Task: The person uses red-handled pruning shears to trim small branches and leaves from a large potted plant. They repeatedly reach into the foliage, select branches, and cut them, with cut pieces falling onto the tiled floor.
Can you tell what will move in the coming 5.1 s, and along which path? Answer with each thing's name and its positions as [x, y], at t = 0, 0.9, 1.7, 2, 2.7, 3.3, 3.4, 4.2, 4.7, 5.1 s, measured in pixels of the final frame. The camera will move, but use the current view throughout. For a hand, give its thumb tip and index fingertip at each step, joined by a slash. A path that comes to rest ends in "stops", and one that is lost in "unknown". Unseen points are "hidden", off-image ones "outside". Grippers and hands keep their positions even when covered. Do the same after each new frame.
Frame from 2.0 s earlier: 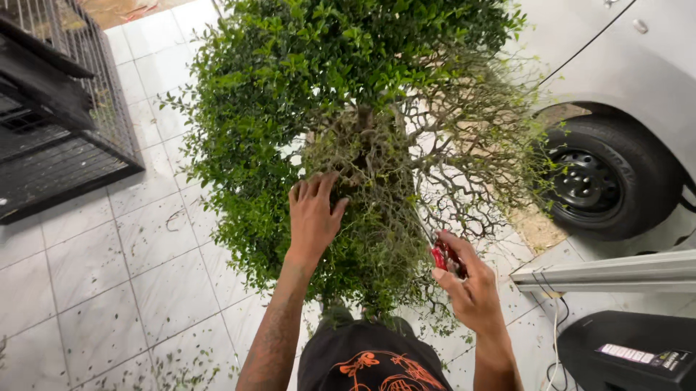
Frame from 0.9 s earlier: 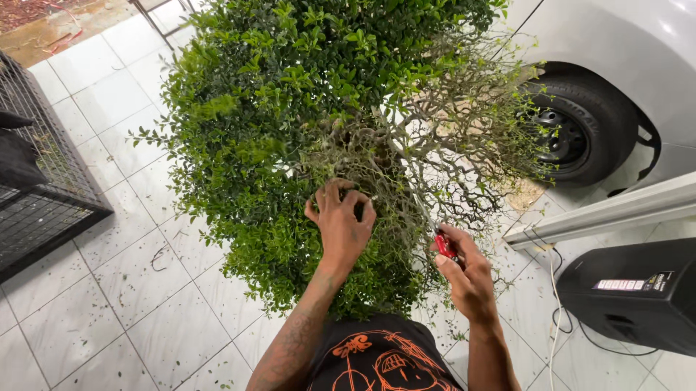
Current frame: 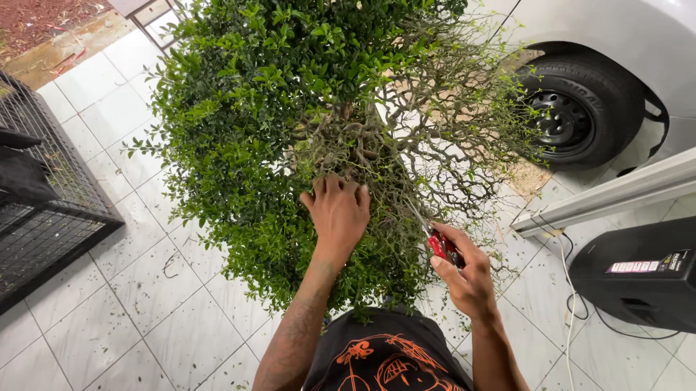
red-handled pruning shears: [434, 240] [465, 234] [365, 215] stops
left hand: [361, 186]/[353, 192] [338, 193]/[341, 190] [335, 214]/[337, 199] stops
right hand: [437, 258]/[435, 226] [463, 248]/[463, 219] [358, 230]/[370, 211] [359, 233]/[372, 214] [358, 231]/[370, 211] [353, 225]/[362, 204] [355, 225]/[362, 205] [358, 230]/[370, 209] [364, 227]/[374, 213] [360, 230]/[368, 209]

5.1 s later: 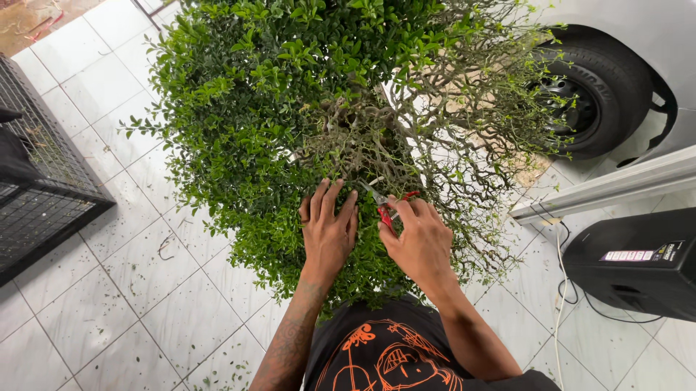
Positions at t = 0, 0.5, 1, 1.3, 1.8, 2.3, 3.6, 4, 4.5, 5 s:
red-handled pruning shears: [384, 204] [382, 204] [387, 205] [384, 207] [384, 204] [385, 203] [387, 203] [409, 213] [396, 219] [396, 219]
left hand: [354, 206]/[356, 193] [353, 206]/[355, 195] [353, 205]/[355, 195] [354, 205]/[356, 195] [353, 206]/[356, 197] [354, 206]/[355, 198] [355, 206]/[356, 197] [357, 185]/[353, 171] [349, 187]/[367, 168] [357, 184]/[366, 168]
right hand: [381, 224]/[390, 202] [381, 223]/[387, 201] [383, 221]/[391, 203] [380, 224]/[389, 204] [382, 220]/[388, 200] [381, 221]/[389, 203] [385, 221]/[392, 202] [408, 230]/[416, 207] [391, 236]/[401, 213] [393, 239]/[401, 214]

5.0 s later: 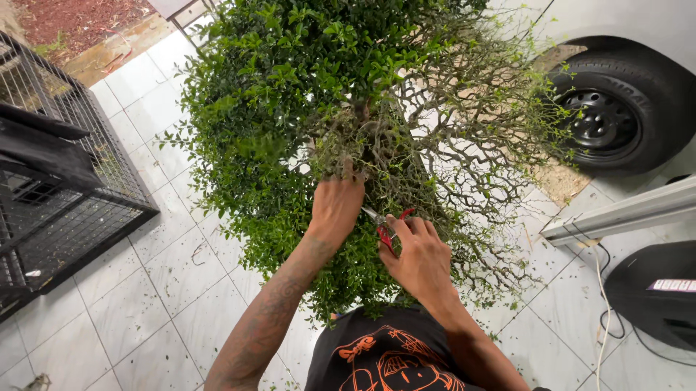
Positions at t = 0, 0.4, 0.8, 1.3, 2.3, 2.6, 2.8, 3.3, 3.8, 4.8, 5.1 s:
red-handled pruning shears: [384, 225] [383, 224] [384, 223] [384, 223] [378, 221] [376, 216] [373, 214] [381, 215] [372, 214] stops
left hand: [348, 191]/[357, 177] [350, 175]/[349, 184] [354, 180]/[356, 172] [357, 185]/[371, 190] [347, 214]/[348, 201] stops
right hand: [381, 244]/[389, 221] [379, 243]/[390, 220] [379, 243]/[389, 221] [378, 241]/[390, 222] [372, 240]/[385, 217] [375, 235]/[385, 212] [371, 231]/[381, 210] [377, 234]/[389, 215] [368, 233]/[376, 211] [372, 235]/[381, 216] [372, 233]/[380, 215]

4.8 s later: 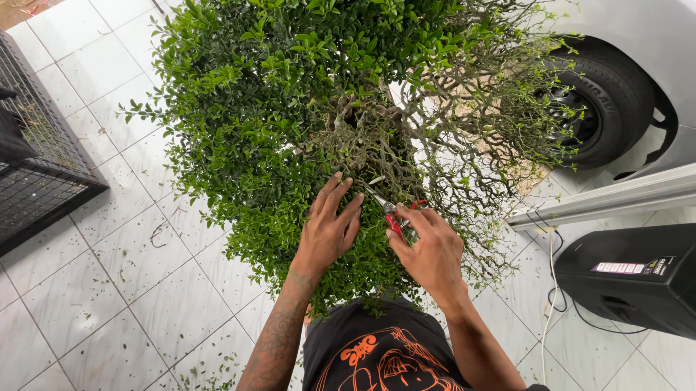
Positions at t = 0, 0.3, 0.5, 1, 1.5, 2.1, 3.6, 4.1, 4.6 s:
left hand: [357, 209]/[364, 198] [358, 210]/[364, 199] [357, 209]/[363, 199] [356, 209]/[362, 198] [357, 206]/[357, 198] [357, 206]/[355, 199] [356, 207]/[362, 185] [356, 208]/[359, 194] [361, 191]/[356, 182]

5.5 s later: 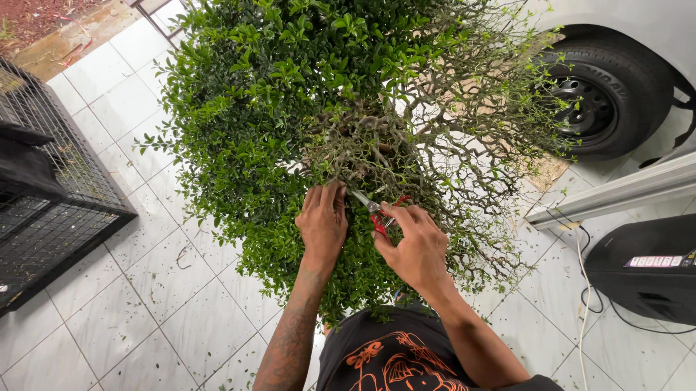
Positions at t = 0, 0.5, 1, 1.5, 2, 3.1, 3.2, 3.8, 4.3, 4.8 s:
red-handled pruning shears: [377, 211] [410, 221] [374, 213] [373, 214] [370, 213] [372, 216] [373, 216] [364, 211] [382, 220] [386, 225]
left hand: [341, 188]/[340, 185] [332, 210]/[340, 211] [343, 210]/[343, 201] [342, 212]/[342, 202] [340, 211]/[340, 201] [339, 213]/[340, 202] [339, 213]/[340, 202] [339, 214]/[340, 204] [332, 199]/[328, 190] [333, 190]/[332, 189]
right hand: [375, 231]/[384, 208] [407, 245]/[419, 223] [371, 235]/[380, 211] [368, 234]/[377, 211] [368, 234]/[375, 211] [372, 235]/[375, 214] [371, 235]/[377, 214] [366, 230]/[370, 208] [377, 242]/[391, 217] [381, 247]/[392, 222]

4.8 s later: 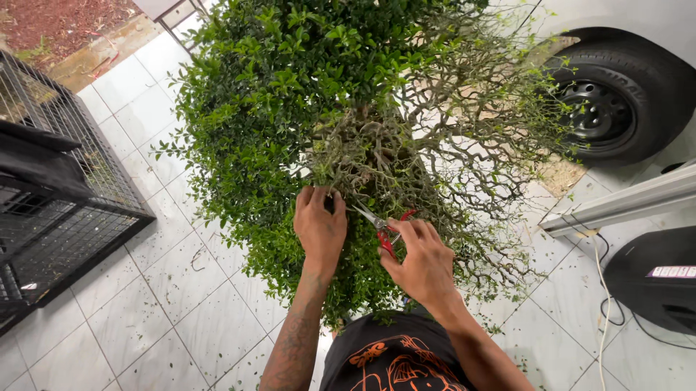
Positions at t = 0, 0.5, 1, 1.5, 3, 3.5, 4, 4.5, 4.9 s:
red-handled pruning shears: [384, 227] [404, 235] [396, 229] [392, 231] [385, 227] [392, 227] [393, 226] [388, 223] [393, 227]
left hand: [333, 193]/[332, 192] [351, 221]/[351, 217] [349, 213]/[343, 193] [341, 195]/[342, 196] [342, 203]/[343, 199] [339, 207]/[342, 213] [348, 198]/[347, 202] [335, 199]/[330, 190] [334, 201]/[336, 195]
right hand: [378, 249]/[391, 224] [406, 253]/[412, 226] [395, 250]/[406, 227] [390, 254]/[401, 226] [381, 248]/[392, 223] [389, 247]/[400, 223] [389, 247]/[401, 223] [385, 246]/[396, 221] [393, 250]/[403, 225]

